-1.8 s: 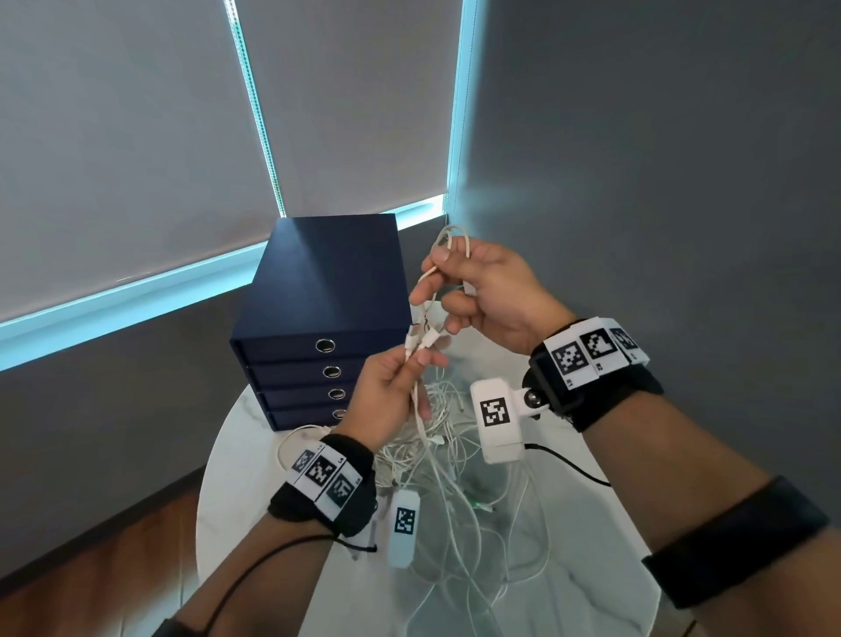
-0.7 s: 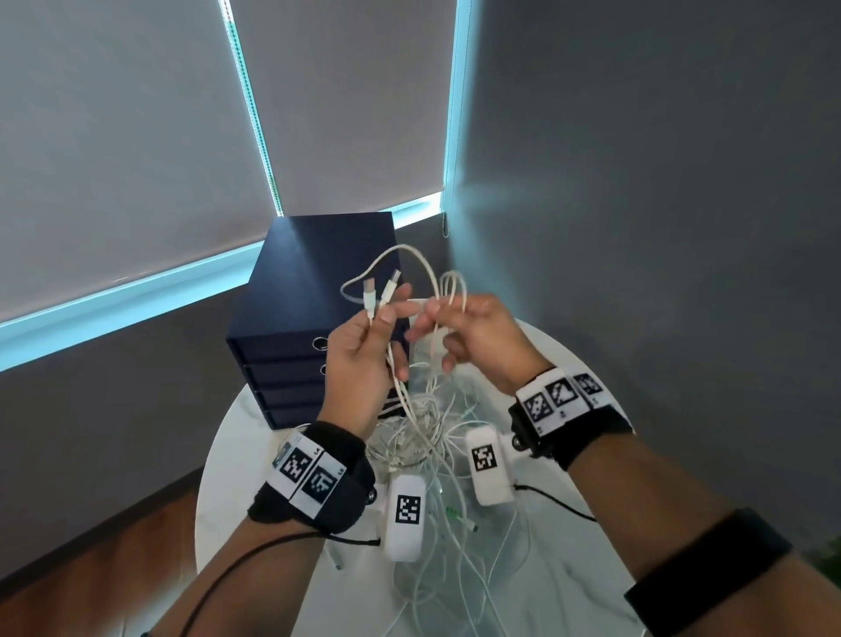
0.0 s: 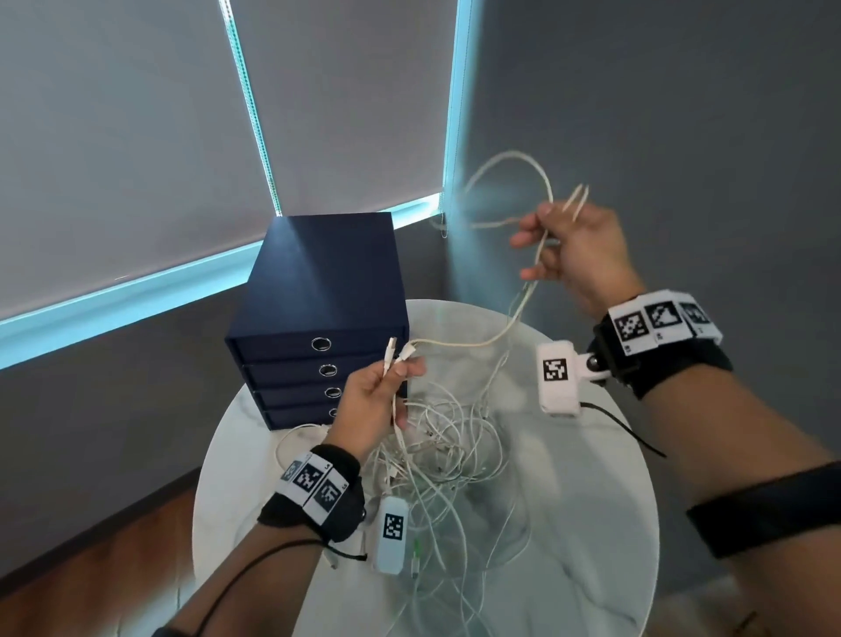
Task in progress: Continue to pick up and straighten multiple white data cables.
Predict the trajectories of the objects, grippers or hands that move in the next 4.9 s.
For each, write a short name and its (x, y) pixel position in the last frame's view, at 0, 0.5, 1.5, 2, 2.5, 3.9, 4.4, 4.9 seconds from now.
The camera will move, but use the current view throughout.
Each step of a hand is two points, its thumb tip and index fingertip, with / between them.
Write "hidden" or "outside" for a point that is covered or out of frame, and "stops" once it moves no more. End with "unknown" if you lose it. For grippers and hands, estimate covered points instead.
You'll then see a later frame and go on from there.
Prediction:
bunch of white data cables: (399, 427) (398, 449) (419, 434) (430, 445) (417, 438) (390, 425) (386, 441) (399, 444)
left hand: (399, 362)/(421, 371) (389, 384)/(410, 401) (415, 379)/(433, 396) (427, 388)/(430, 406) (408, 368)/(424, 381) (340, 352)/(350, 368) (343, 361)/(352, 377) (363, 359)/(373, 378)
right hand: (542, 206)/(528, 224) (563, 340)/(560, 349) (422, 372)/(430, 368) (425, 358)/(404, 356) (397, 374)/(395, 345) unknown

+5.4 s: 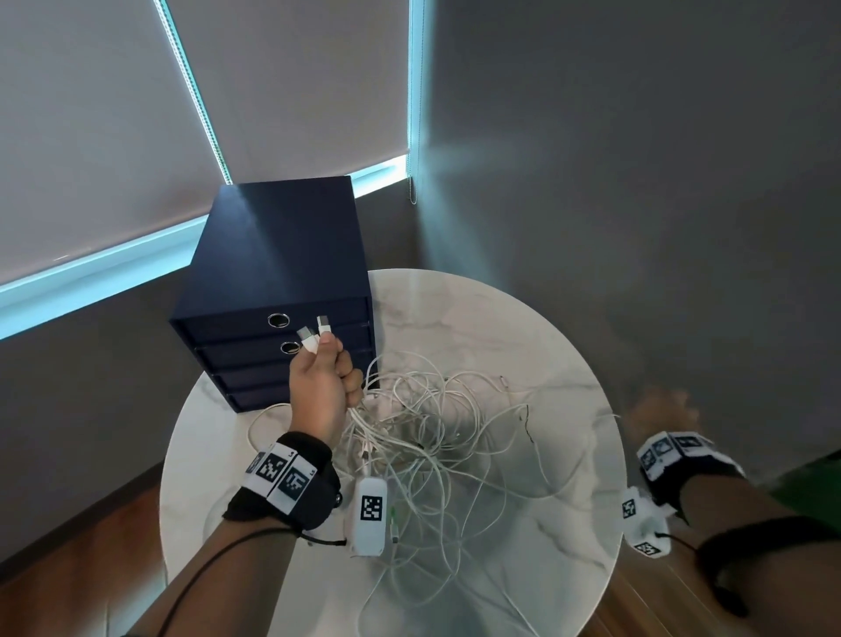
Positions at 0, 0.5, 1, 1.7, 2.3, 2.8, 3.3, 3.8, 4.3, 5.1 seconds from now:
bunch of white data cables: (368, 427) (365, 432) (380, 430) (386, 431) (431, 374) (393, 359) (403, 422) (418, 448) (405, 441) (386, 386)
left hand: (327, 335)/(337, 355) (328, 339)/(339, 359) (340, 336)/(351, 356) (350, 332)/(358, 354) (389, 285)/(405, 304) (226, 291)/(234, 306) (303, 325)/(312, 341) (392, 355)/(401, 377) (394, 385)/(406, 385) (309, 351)/(312, 353)
right hand: (620, 404)/(644, 397) (551, 365)/(541, 356) (559, 314)/(561, 278) (667, 172)/(653, 164) (415, 393)/(423, 406) (610, 391)/(615, 395) (670, 446)/(688, 454) (438, 343)/(429, 336) (373, 360)/(360, 333) (454, 400)/(464, 419)

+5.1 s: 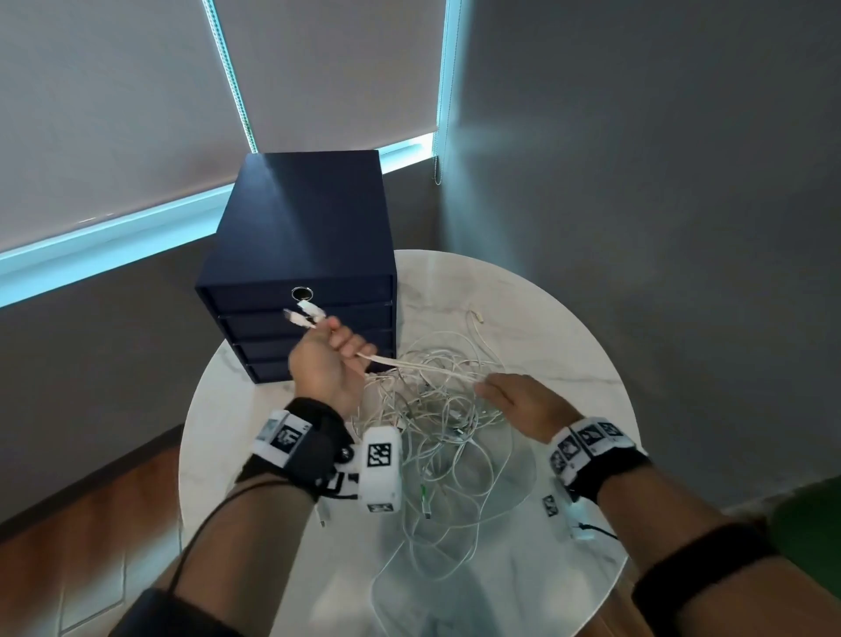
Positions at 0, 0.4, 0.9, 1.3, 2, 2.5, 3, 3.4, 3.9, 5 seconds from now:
bunch of white data cables: (407, 366) (420, 423) (380, 457) (337, 526) (364, 465) (373, 422) (390, 407) (399, 417) (412, 415) (434, 426)
left hand: (332, 327)/(336, 329) (356, 336)/(369, 341) (355, 379)/(366, 391) (307, 438)/(313, 455) (331, 396)/(344, 406) (339, 367)/(355, 365) (339, 361)/(352, 351) (358, 349)/(370, 353) (371, 330)/(391, 335) (426, 348)/(436, 370)
right hand: (475, 386)/(484, 405) (565, 465)/(592, 488) (407, 431)/(406, 445) (385, 524)/(391, 531) (388, 364)/(387, 390) (393, 440)/(395, 455) (448, 423)/(457, 434) (468, 340)/(468, 345) (447, 344)/(442, 331) (452, 340)/(459, 351)

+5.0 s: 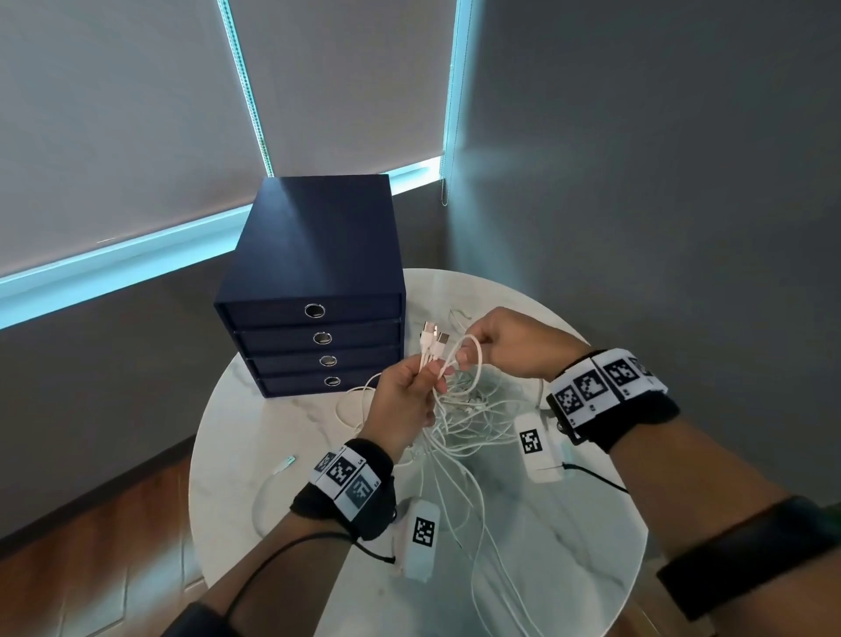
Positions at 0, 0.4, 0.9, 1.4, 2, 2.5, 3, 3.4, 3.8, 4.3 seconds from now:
bunch of white data cables: (440, 440) (422, 451) (397, 398) (437, 379) (443, 357) (459, 431) (452, 415) (446, 425) (436, 413) (476, 449)
left hand: (433, 363)/(443, 385) (405, 385)/(422, 398) (340, 328)/(355, 332) (405, 310)/(418, 318) (312, 312)/(316, 314) (410, 352)/(423, 365) (444, 368)/(454, 386) (441, 393)/(452, 394) (406, 363)/(405, 370) (386, 392)/(386, 394)
right hand: (459, 355)/(466, 366) (570, 213)/(566, 205) (614, 370)/(612, 363) (417, 384)/(413, 364) (597, 367)/(619, 385) (595, 454)/(602, 436) (429, 343)/(416, 327) (435, 351)/(402, 350) (424, 418)/(425, 423) (575, 471)/(599, 482)

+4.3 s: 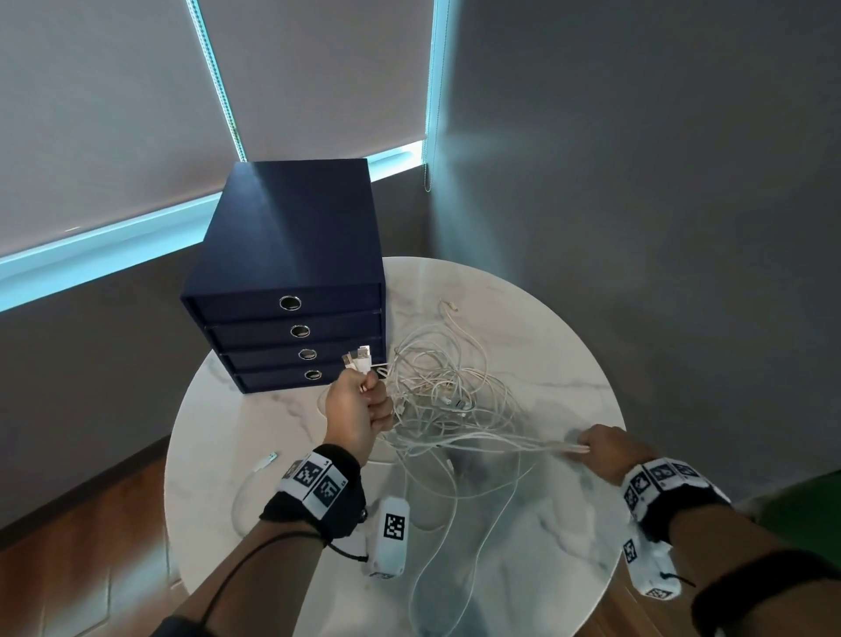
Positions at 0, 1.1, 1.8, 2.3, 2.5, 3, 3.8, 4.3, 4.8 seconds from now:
bunch of white data cables: (460, 441) (423, 428) (416, 424) (422, 437) (423, 429) (430, 426) (433, 428) (433, 437) (413, 458)
left hand: (366, 386)/(366, 389) (392, 371)/(401, 372) (365, 363)/(379, 370) (383, 361)/(391, 383) (397, 354)/(399, 367) (400, 351)/(414, 358) (399, 349)/(413, 361) (415, 359)/(425, 369) (381, 390)/(390, 405)
right hand: (559, 459)/(583, 469) (439, 345)/(430, 330) (447, 417)/(452, 417) (471, 369)/(465, 370) (433, 381)/(429, 363) (473, 325)/(452, 296) (516, 322)/(515, 291) (430, 352)/(432, 372) (613, 223)/(594, 213)

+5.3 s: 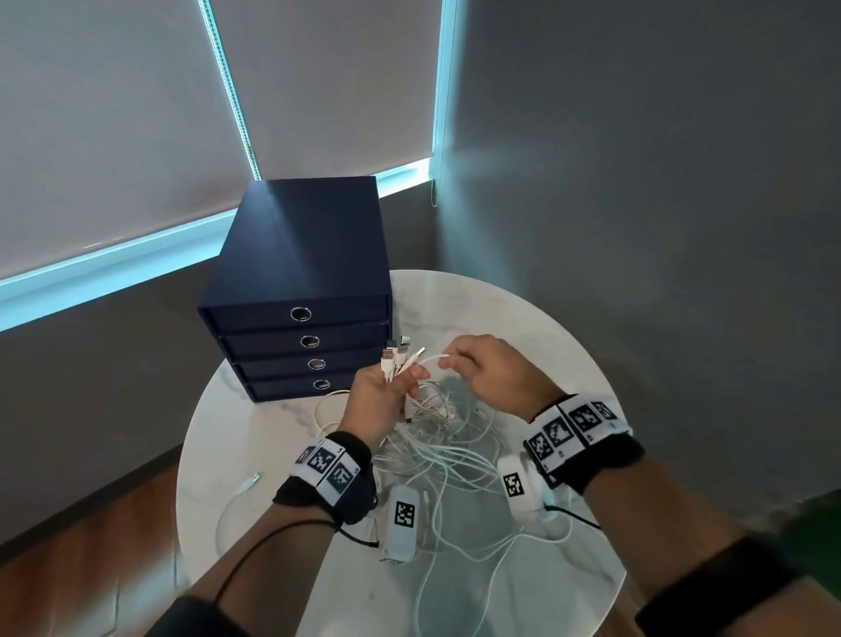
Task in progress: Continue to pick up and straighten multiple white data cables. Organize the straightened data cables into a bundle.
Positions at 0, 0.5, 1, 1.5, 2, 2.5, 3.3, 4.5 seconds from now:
bunch of white data cables: (434, 449) (444, 443) (441, 387) (481, 396) (462, 446) (408, 432) (398, 426) (412, 402)
left hand: (416, 366)/(424, 379) (392, 350)/(399, 374) (338, 298)/(351, 318) (330, 311)/(343, 329) (387, 372)/(398, 395) (390, 374)/(391, 372) (376, 352)/(373, 376) (406, 382)/(428, 386)
right hand: (450, 357)/(441, 364) (551, 345)/(570, 327) (489, 420)/(511, 445) (670, 420)/(676, 442) (539, 485)/(542, 433) (401, 444)/(434, 466) (394, 433)/(412, 456) (416, 410)/(415, 416)

